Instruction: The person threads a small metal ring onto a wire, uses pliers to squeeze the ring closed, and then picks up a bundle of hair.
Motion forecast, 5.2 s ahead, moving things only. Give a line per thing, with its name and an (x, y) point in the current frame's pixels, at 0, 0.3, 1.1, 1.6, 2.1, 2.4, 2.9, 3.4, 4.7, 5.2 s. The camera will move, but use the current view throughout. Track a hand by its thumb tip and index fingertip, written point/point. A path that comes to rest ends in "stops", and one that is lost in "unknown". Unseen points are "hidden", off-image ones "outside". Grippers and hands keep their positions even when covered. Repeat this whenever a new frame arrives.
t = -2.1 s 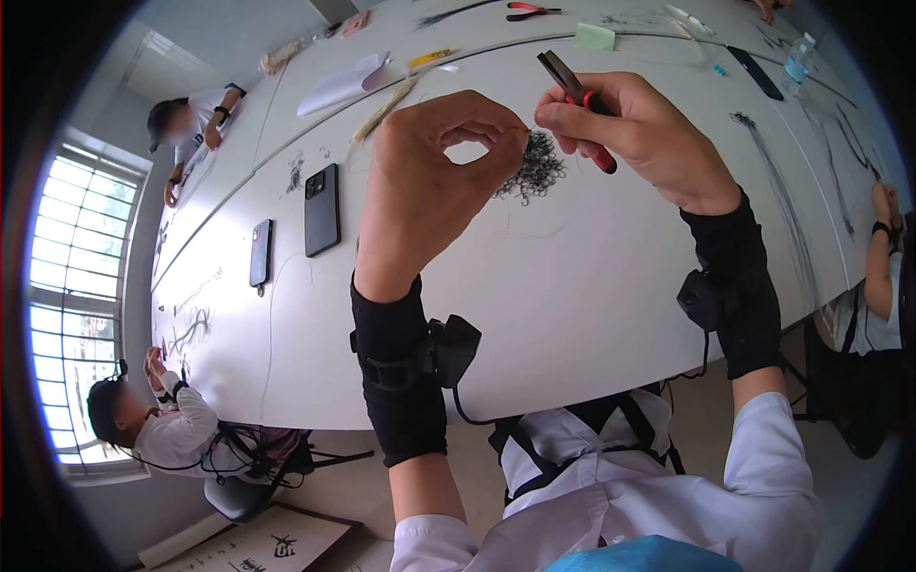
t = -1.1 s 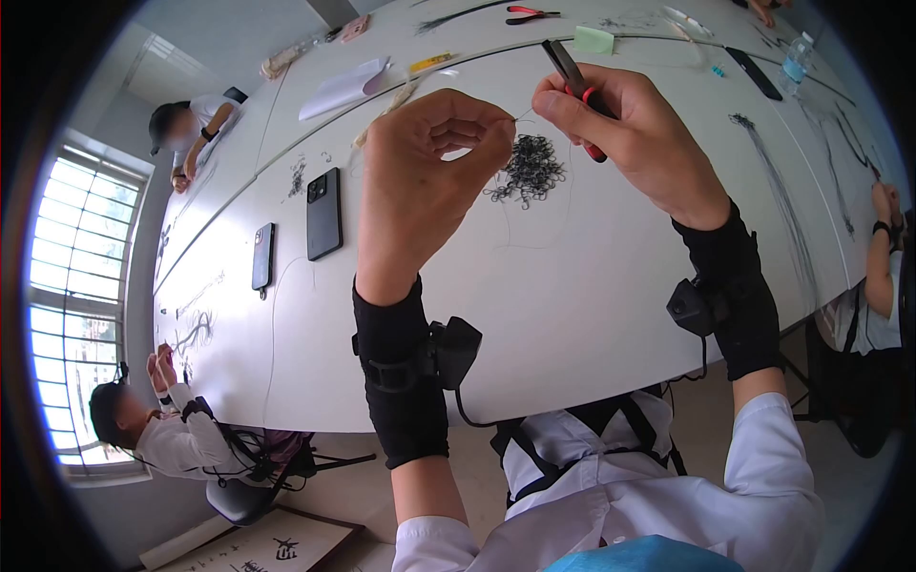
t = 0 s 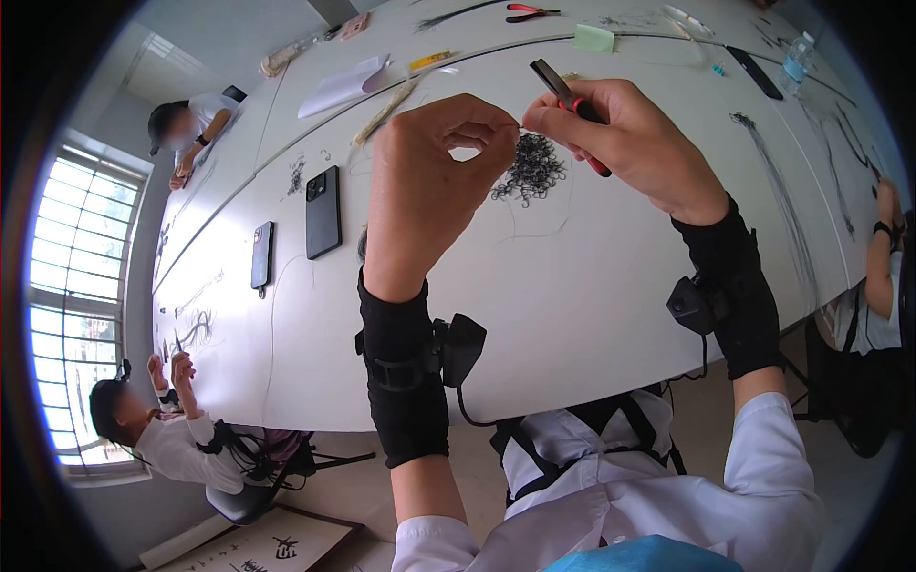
red and black pliers: (575, 107) (576, 101) (568, 107) (565, 108) (564, 108) (575, 101) (557, 116) (585, 86) (590, 99) (590, 85)
thin wire strand: (522, 127) (526, 125) (522, 128) (521, 126) (521, 125) (525, 123) (504, 93) (544, 115) (525, 104) (540, 107)
small metal hook ring: hidden hidden hidden hidden hidden hidden (494, 95) (543, 122) (519, 104) (539, 110)
left hand: (509, 134)/(507, 130) (511, 132)/(507, 129) (512, 134)/(509, 133) (502, 131)/(503, 119) (511, 133)/(507, 130) (512, 135)/(508, 130) (488, 105)/(482, 101) (532, 133)/(530, 123) (511, 117)/(504, 105) (530, 127)/(525, 111)
right hand: (532, 121)/(545, 135) (533, 116)/(540, 129) (524, 119)/(533, 138) (529, 119)/(537, 142) (528, 120)/(539, 146) (535, 114)/(538, 130) (516, 125)/(531, 124) (541, 96)/(553, 100) (539, 114)/(553, 112) (544, 103)/(540, 114)

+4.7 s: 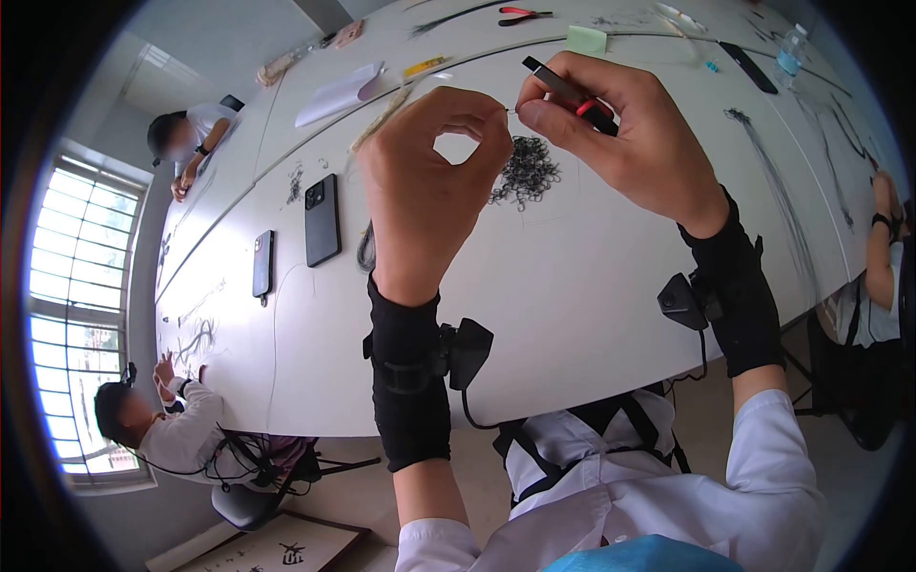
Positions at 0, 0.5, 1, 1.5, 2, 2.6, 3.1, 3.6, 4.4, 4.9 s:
red and black pliers: (577, 103) (577, 89) (572, 98) (580, 112) (582, 115) (592, 86) (591, 81) (583, 98) (595, 73) (581, 114)
thin wire strand: (514, 110) (528, 113) (508, 83) (503, 90) (522, 100) (554, 121) (548, 115) (513, 101) (568, 121) (519, 97)
small metal hook ring: (508, 110) (527, 115) (497, 86) (486, 87) (515, 103) (551, 124) (544, 116) (497, 94) (552, 118) (509, 96)
left hand: (500, 124)/(494, 112) (519, 133)/(514, 117) (487, 99)/(481, 94) (478, 99)/(473, 98) (507, 118)/(501, 115) (538, 132)/(530, 124) (527, 127)/(524, 120) (491, 108)/(484, 107) (536, 128)/(527, 119) (498, 109)/(489, 109)
right hand: (526, 120)/(541, 117) (532, 109)/(529, 120) (513, 116)/(524, 110) (537, 109)/(535, 81) (528, 118)/(537, 98) (538, 108)/(544, 103) (541, 103)/(541, 106) (535, 123)/(547, 121) (544, 93)/(554, 106) (527, 126)/(543, 117)

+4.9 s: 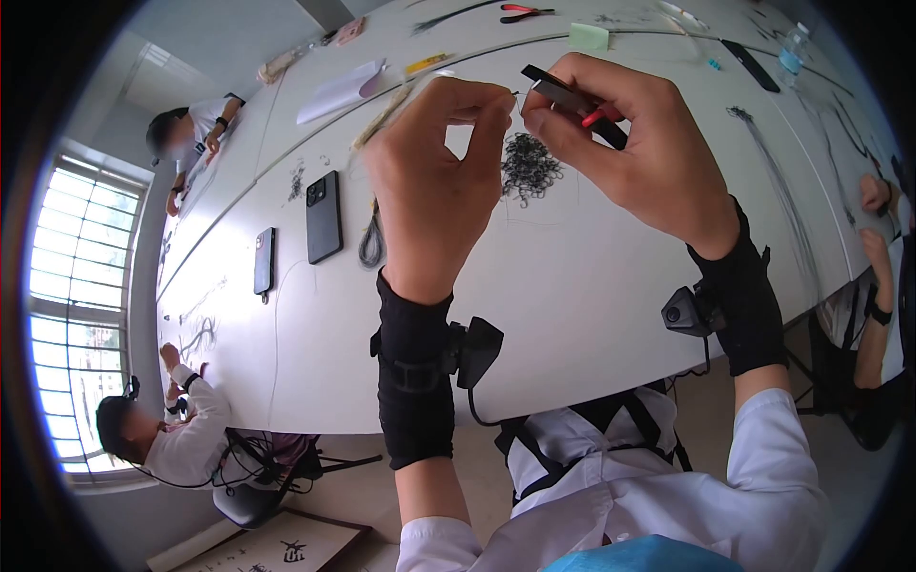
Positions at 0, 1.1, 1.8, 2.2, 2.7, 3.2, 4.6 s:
red and black pliers: (588, 112) (602, 75) (607, 75) (584, 98) (596, 73) (591, 75) (594, 83)
thin wire strand: (525, 94) (569, 116) (575, 115) (525, 88) (527, 81) (530, 87) (554, 114)
small metal hook ring: (515, 93) (553, 112) (559, 111) (515, 85) (524, 82) (527, 89) (548, 115)
left hand: (504, 106)/(495, 106) (537, 122)/(530, 113) (538, 123)/(532, 115) (509, 105)/(499, 97) (518, 101)/(508, 90) (518, 105)/(508, 92) (534, 129)/(528, 120)
right hand: (534, 124)/(549, 115) (545, 86)/(558, 92) (555, 90)/(564, 98) (536, 120)/(533, 124) (541, 79)/(532, 98) (541, 81)/(538, 104) (546, 95)/(562, 98)

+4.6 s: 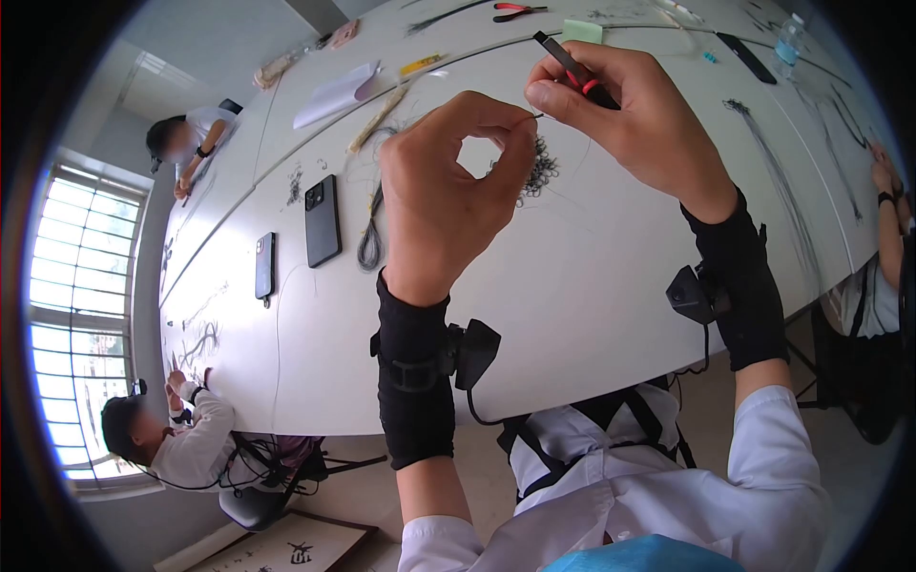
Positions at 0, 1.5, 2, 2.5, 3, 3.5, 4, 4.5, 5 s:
red and black pliers: (582, 82) (574, 84) (570, 97) (572, 91) (582, 86) (577, 92) (577, 94) (566, 106) (560, 66)
thin wire strand: (542, 114) (536, 115) (515, 89) (506, 89) (522, 85) (519, 92) (502, 93) (495, 108) (493, 121)
small metal hook ring: (537, 116) (533, 116) (509, 87) (501, 82) (514, 79) (516, 86) (487, 82) (481, 80) (470, 83)
left hand: (523, 130)/(517, 121) (516, 130)/(517, 123) (499, 108)/(493, 96) (481, 98)/(497, 92) (499, 97)/(519, 95) (492, 102)/(514, 99) (466, 97)/(493, 92) (462, 95)/(485, 92) (460, 95)/(471, 100)
right hand: (533, 95)/(551, 97) (528, 101)/(542, 110) (529, 107)/(510, 117) (522, 97)/(515, 120) (536, 96)/(533, 110) (530, 105)/(530, 120) (524, 98)/(518, 113) (516, 117)/(526, 137) (562, 65)/(546, 79)

